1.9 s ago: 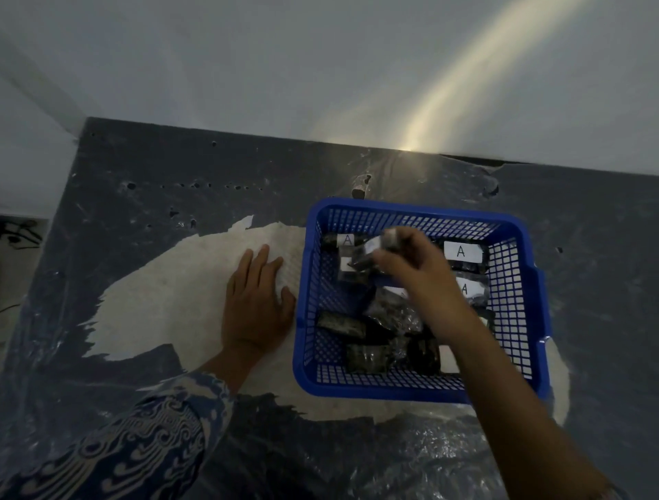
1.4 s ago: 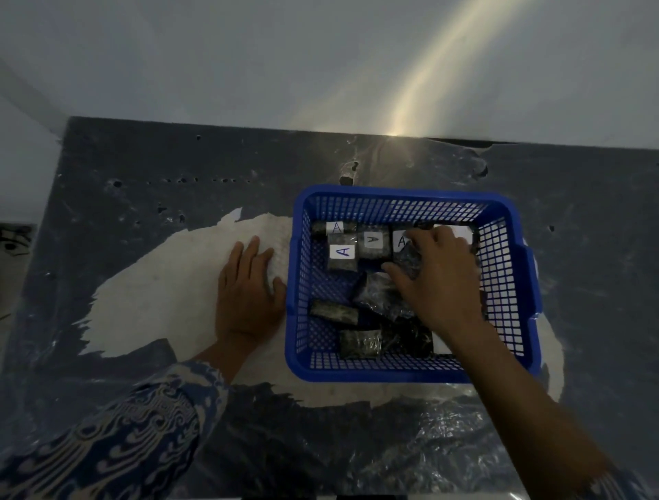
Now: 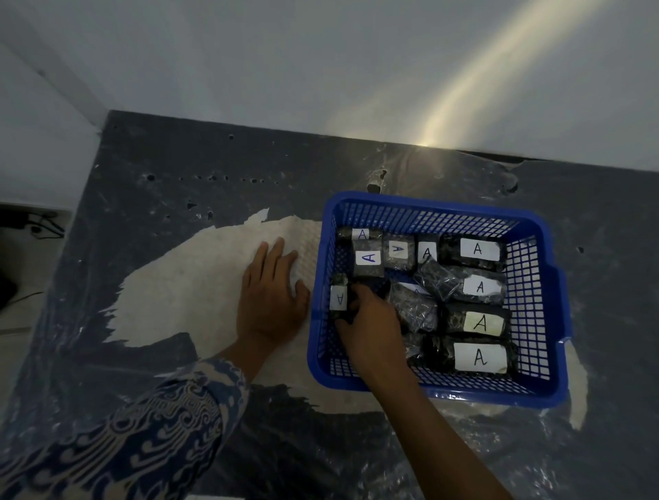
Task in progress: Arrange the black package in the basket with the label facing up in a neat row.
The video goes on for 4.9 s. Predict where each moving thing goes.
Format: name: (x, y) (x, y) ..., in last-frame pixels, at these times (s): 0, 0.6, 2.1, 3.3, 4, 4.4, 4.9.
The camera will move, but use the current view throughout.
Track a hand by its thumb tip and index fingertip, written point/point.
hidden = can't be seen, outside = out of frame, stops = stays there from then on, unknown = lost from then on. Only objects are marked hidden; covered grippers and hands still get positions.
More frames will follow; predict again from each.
slim dark wrapped package: (339, 296) (338, 272) (340, 267) stops
wide black bubble-wrapped package: (413, 307) (413, 307) (368, 306) (356, 313) stops
small grey-black wrapped package: (436, 278) (436, 278) (436, 278) (441, 269) (397, 283) (391, 294) (390, 297)
right hand: (340, 316)/(346, 287) (345, 291)/(345, 262) (393, 278)/(382, 301) (429, 288)/(445, 256) (383, 283)/(396, 270) (395, 295)/(401, 271) (427, 283)/(420, 260)

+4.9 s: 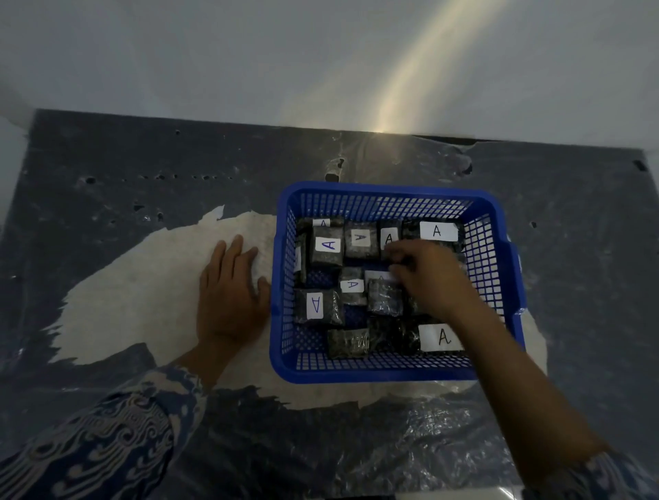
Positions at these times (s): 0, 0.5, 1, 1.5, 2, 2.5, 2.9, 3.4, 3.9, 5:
olive-black wrapped package: (348, 342) (348, 342) (348, 342) (348, 342) (347, 348) (382, 326) (331, 340) (326, 342) stops
right hand: (389, 268)/(381, 247) (390, 290)/(393, 275) (373, 311)/(381, 292) (362, 300)/(360, 292) (350, 361)/(353, 335) (391, 303)/(360, 313) (332, 314)/(349, 334) (357, 311)/(362, 327) (375, 344)/(371, 307) (367, 350)/(377, 341)

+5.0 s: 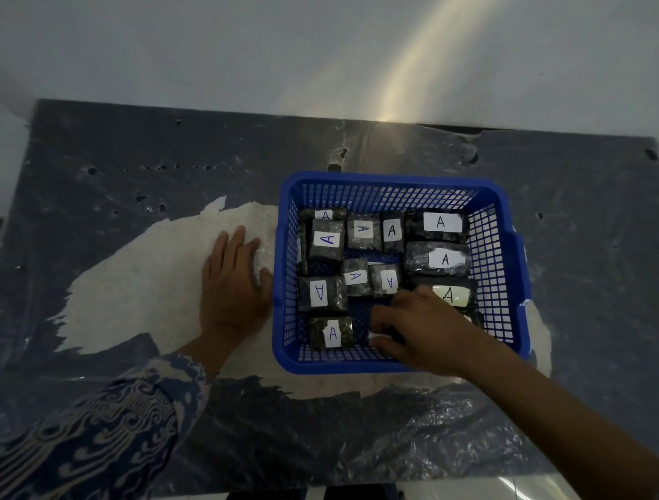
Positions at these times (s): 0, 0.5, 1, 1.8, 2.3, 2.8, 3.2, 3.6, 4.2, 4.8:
slim dark wrapped package: (302, 248) (302, 248) (302, 248) (302, 248) (302, 248) (304, 237) (315, 240) (439, 241) stops
square black package with bold blue A: (326, 240) (326, 240) (326, 240) (379, 221) (392, 244) (392, 244) (392, 244) (392, 244) (353, 232) (317, 242)
right hand: (369, 341)/(379, 332) (380, 339)/(377, 328) (333, 273)/(337, 269) (365, 240)/(378, 199) (319, 237)/(325, 246) (301, 243)/(313, 249) (312, 238)/(330, 222) (443, 234)/(451, 225) (353, 260)/(370, 223) (317, 268)/(329, 235)

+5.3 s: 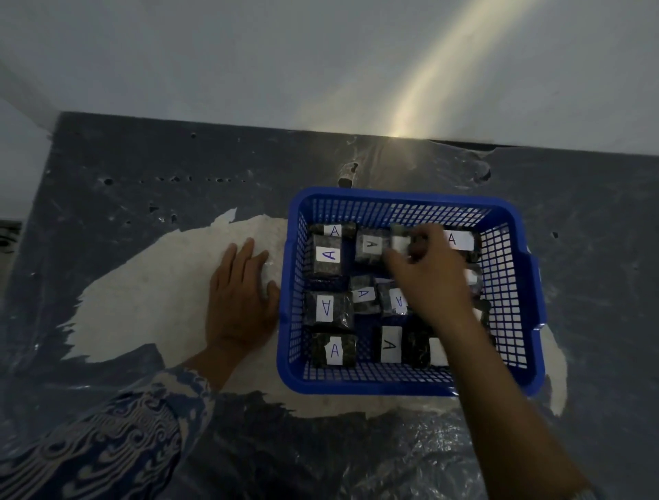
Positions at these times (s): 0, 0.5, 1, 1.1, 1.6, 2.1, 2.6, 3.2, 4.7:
slim dark wrapped package: (399, 245) (349, 255) (348, 259) stops
right hand: (388, 249)/(405, 236) (348, 260)/(353, 253) (337, 273)/(346, 233) (322, 283)/(332, 230) (349, 265)/(357, 222) (363, 307)/(369, 278) (390, 304)/(392, 274) (387, 314)/(389, 285) (460, 339)/(453, 323)

